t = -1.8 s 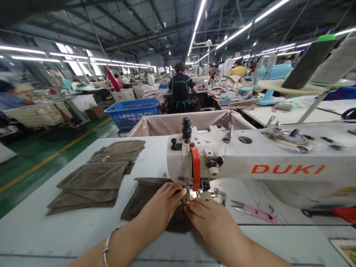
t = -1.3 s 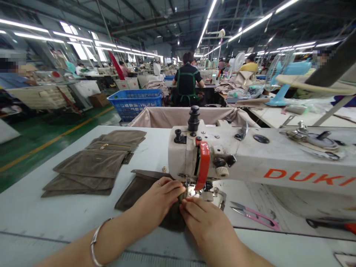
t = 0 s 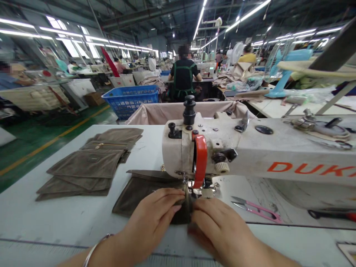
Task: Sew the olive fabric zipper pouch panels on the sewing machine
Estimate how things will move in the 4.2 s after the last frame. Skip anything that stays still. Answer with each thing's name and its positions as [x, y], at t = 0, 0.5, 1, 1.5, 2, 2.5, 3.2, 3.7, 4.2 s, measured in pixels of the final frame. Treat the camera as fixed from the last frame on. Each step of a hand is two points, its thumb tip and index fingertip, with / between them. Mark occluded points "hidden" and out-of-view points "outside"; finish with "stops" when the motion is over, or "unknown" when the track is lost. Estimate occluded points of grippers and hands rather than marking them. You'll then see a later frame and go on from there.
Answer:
olive fabric zipper pouch: [149, 193] [149, 195] [152, 188] [153, 184] [154, 184] [152, 181] stops
pink thread snips: [258, 210] [258, 210] [258, 210] [258, 210] [258, 210] [244, 206] hidden hidden hidden
left hand: [176, 207]/[188, 199] [178, 215]/[192, 208] [183, 215]/[192, 202] [179, 211]/[189, 207] [175, 208]/[187, 209] [174, 203]/[188, 200] [180, 194]/[188, 197] [180, 195]/[188, 197] [181, 207]/[187, 207]
right hand: [191, 226]/[187, 223] [190, 226]/[188, 231] [191, 226]/[184, 227] [197, 226]/[192, 232] [200, 220]/[187, 219] [253, 213]/[241, 201] [202, 199]/[198, 201] [199, 199]/[190, 197] [203, 229]/[199, 221]

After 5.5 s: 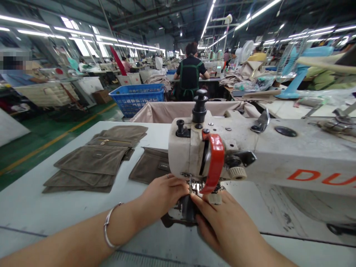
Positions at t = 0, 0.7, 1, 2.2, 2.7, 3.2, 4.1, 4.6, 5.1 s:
olive fabric zipper pouch: [157, 168] [154, 164] [156, 173] [163, 227] [165, 230] [166, 230] hidden hidden [168, 187]
left hand: [187, 192]/[189, 196] [186, 185]/[191, 183] unknown
right hand: [203, 214]/[190, 199] [204, 212]/[196, 205] [202, 220]/[190, 211] [200, 236]/[185, 220] outside outside outside/[215, 259] unknown

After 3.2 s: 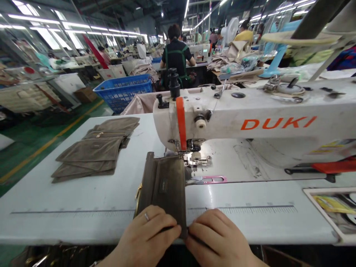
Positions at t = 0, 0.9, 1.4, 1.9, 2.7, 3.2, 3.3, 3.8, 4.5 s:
olive fabric zipper pouch: [164, 191] hidden hidden [163, 162] [159, 144] [159, 138] [159, 138] [151, 178] [151, 179]
right hand: [192, 236]/[188, 241] [214, 208]/[202, 202] unknown

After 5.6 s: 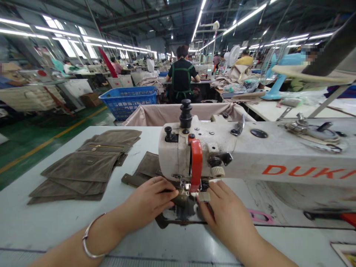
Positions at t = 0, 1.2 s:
left hand: [173, 201]/[180, 196] [179, 190]/[183, 194]
right hand: [203, 197]/[202, 203] [197, 199]/[186, 195]

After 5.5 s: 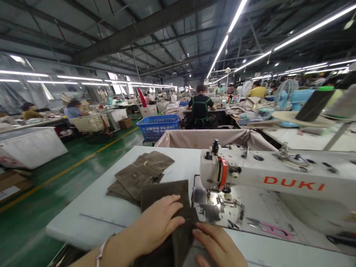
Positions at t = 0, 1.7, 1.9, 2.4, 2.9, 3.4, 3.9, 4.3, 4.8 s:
olive fabric zipper pouch: [167, 219] [169, 245] [173, 212] [183, 205] [182, 203] [182, 202] [183, 202] stops
left hand: [181, 215]/[182, 208] [193, 220]/[193, 223] [196, 193]/[197, 191] [202, 208]/[212, 202] [200, 208]/[211, 204] [207, 228]/[212, 205] [202, 215]/[210, 210] [198, 210]/[210, 205] [206, 227]/[220, 226]

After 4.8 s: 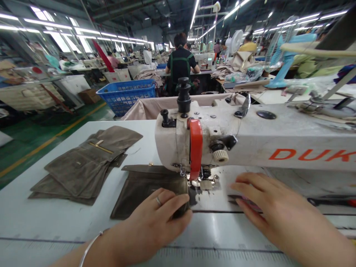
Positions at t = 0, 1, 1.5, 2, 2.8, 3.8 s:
olive fabric zipper pouch: [149, 193] [146, 190] [145, 190] [145, 191] [149, 193] [151, 180]
left hand: [177, 219]/[194, 213] [181, 203]/[187, 201] [179, 202]/[187, 202] [183, 218]/[180, 216] [174, 211]/[187, 206] [180, 206]/[189, 200]
right hand: [239, 200]/[229, 192] [194, 202]/[188, 206] [194, 203]/[188, 206] [200, 213]/[196, 218] [194, 226]/[190, 228] [193, 217]/[185, 215]

